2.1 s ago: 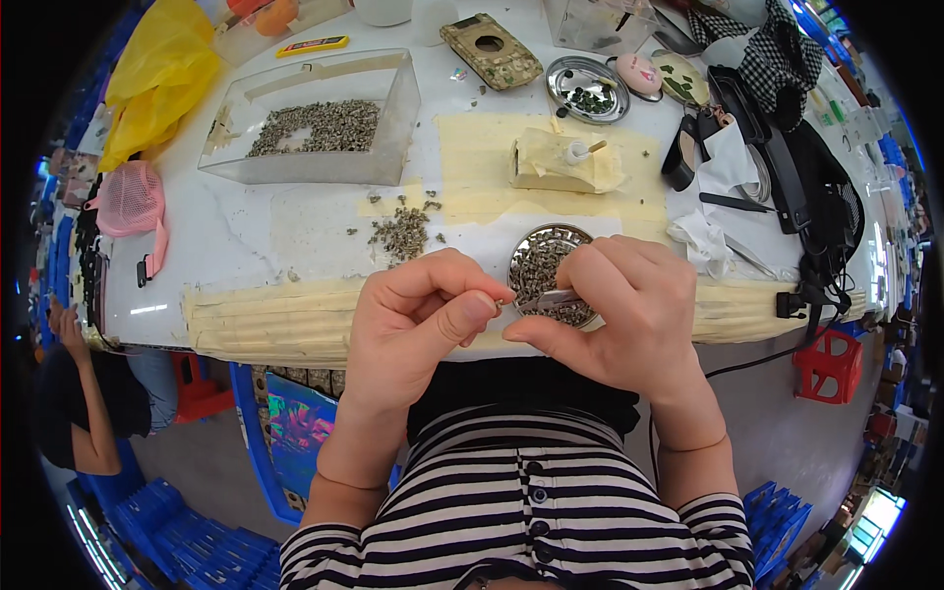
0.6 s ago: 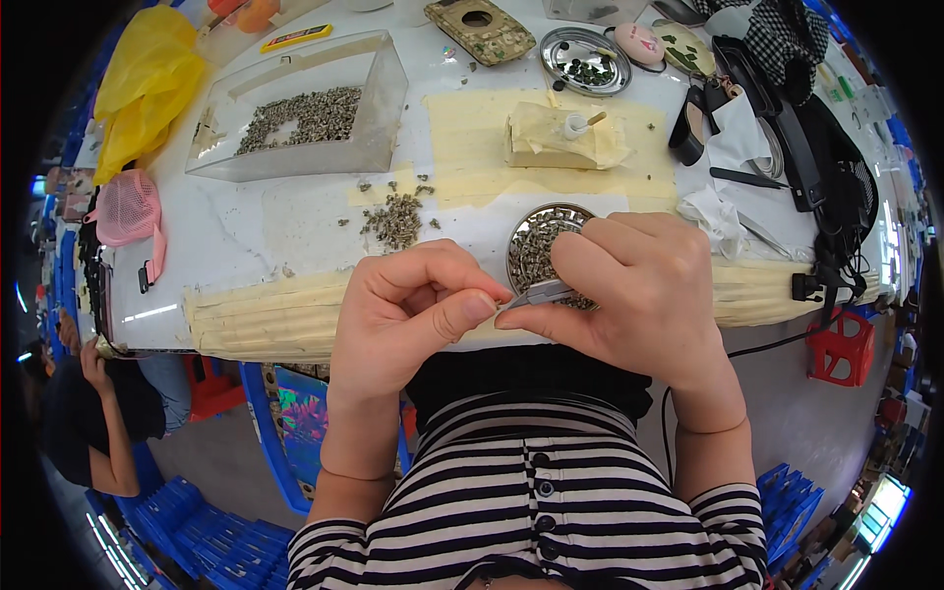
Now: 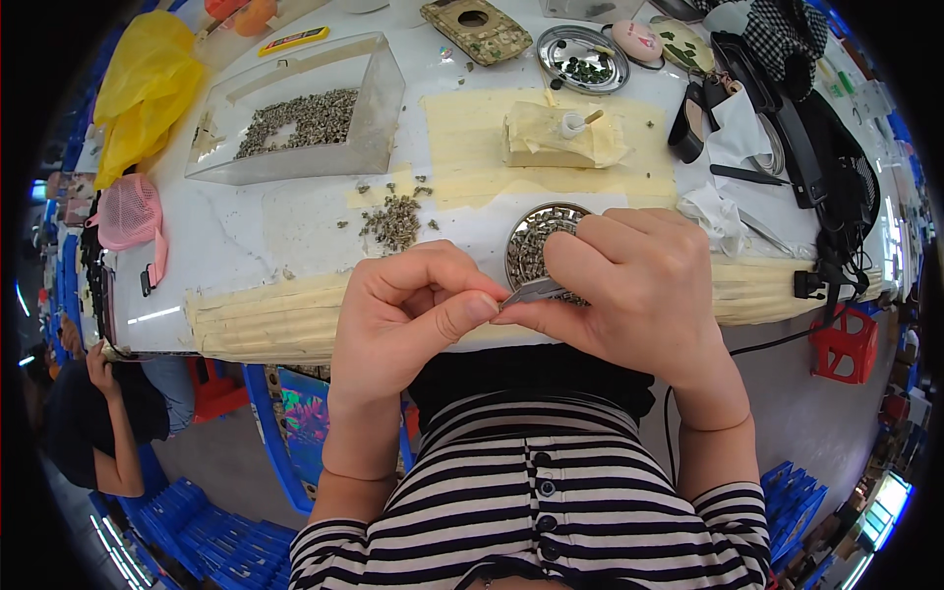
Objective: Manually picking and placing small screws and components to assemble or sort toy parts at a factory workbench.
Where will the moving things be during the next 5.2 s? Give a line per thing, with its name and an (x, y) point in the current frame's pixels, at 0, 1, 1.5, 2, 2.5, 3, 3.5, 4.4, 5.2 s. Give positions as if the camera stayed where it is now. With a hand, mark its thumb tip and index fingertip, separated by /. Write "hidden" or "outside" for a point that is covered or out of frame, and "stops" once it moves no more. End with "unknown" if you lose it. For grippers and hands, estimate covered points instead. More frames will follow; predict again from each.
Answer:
small metal part: (499, 307) (503, 275) (508, 267) (507, 267) (492, 271) (488, 258) stops
slim metal utility knife: (543, 288) (584, 335) (589, 325) (591, 324) (650, 255) (512, 277) (510, 280) (546, 262) (516, 267)
left hand: (485, 306)/(496, 294) (487, 270)/(493, 275) (496, 274)/(499, 273) (495, 281)/(494, 275) (478, 282)/(473, 275) (474, 274)/(470, 273) (474, 278)/(470, 272) (466, 268)/(474, 261) (476, 280)/(478, 260)
right hand: (514, 313)/(584, 282) (522, 287)/(520, 264) (522, 271)/(522, 254) (523, 271)/(520, 250) (615, 253)/(612, 231) (525, 292)/(490, 227) (526, 295)/(482, 229) (537, 262)/(522, 233) (530, 278)/(494, 223)

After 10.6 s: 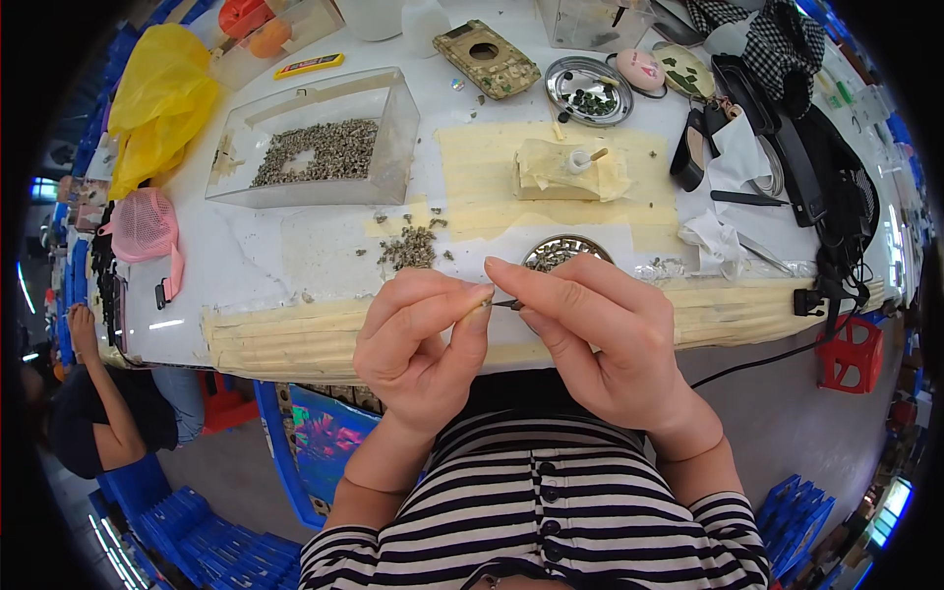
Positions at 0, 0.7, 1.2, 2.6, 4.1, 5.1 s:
small metal part: hidden (480, 295) (475, 287) hidden hidden (502, 291)
slim metal utility knife: (513, 305) (527, 299) (532, 352) (720, 265) stops
right hand: (530, 315)/(499, 263) (535, 307)/(512, 264) (524, 335)/(491, 282) (665, 256)/(674, 256) (514, 287)/(501, 286) (512, 291)/(505, 274)

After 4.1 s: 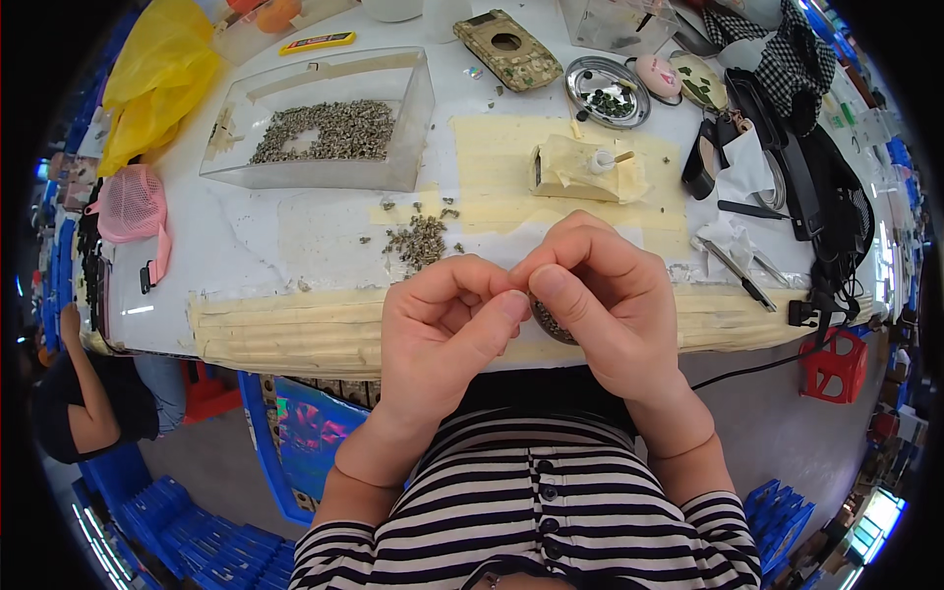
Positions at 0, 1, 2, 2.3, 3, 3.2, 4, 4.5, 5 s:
small metal part: hidden (519, 288) (511, 292) (517, 296) (519, 289) (521, 290) (516, 284) (498, 279) (499, 279)
slim metal utility knife: (739, 274) (739, 274) (750, 272) (748, 263) (588, 291) (583, 290) (580, 281) (642, 283) (634, 284)
left hand: (511, 304)/(513, 292) (506, 295)/(512, 290) (496, 301)/(487, 297) (503, 303)/(492, 302) (511, 287)/(495, 295) (512, 288)/(497, 295) (508, 290)/(503, 291) (487, 286)/(482, 283) (490, 287)/(482, 283)
right hand: (535, 285)/(521, 283) (529, 289)/(526, 271) (741, 265)/(738, 246) (730, 261)/(738, 249) (571, 302)/(609, 277) (572, 298)/(603, 275) (570, 299)/(592, 246) (586, 297)/(574, 242) (605, 309)/(551, 231)

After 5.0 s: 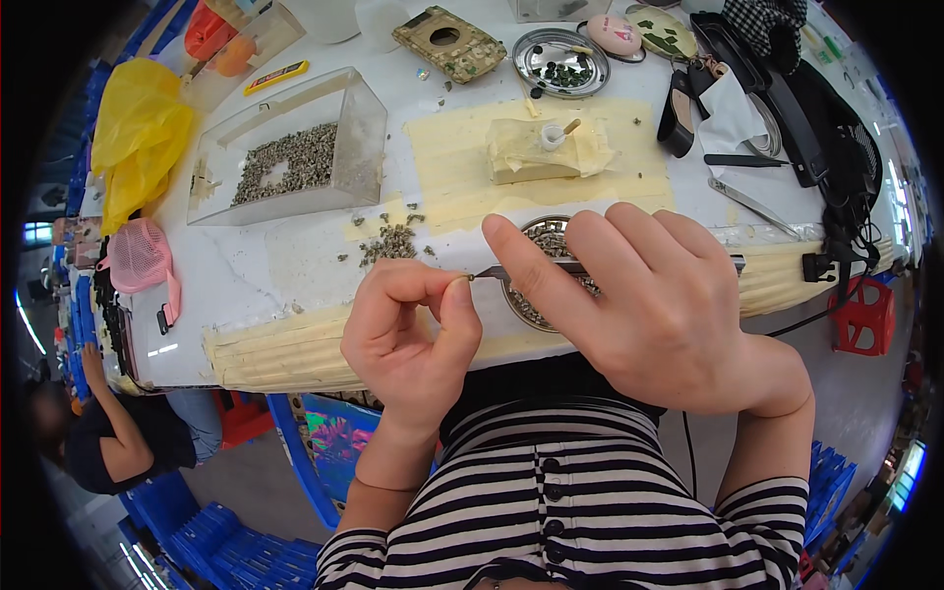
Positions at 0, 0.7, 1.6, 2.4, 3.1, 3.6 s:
small metal part: (469, 276) (474, 276) (478, 274) (456, 278) (438, 282) (404, 290)
slim metal utility knife: (572, 267) (571, 272) (525, 278) (525, 275) (681, 258) hidden
crumpled white tissue: hidden hidden hidden hidden (645, 251) (668, 250)
left hand: (463, 286)/(451, 283) (467, 281)/(455, 283) (471, 285)/(467, 272) (442, 285)/(438, 281) (417, 282)/(420, 279) (385, 293)/(389, 294)
right hand: (583, 292)/(502, 221) (563, 281)/(509, 218) (559, 295)/(551, 256) (542, 293)/(553, 267) (619, 270)/(653, 219) (685, 249)/(682, 221)

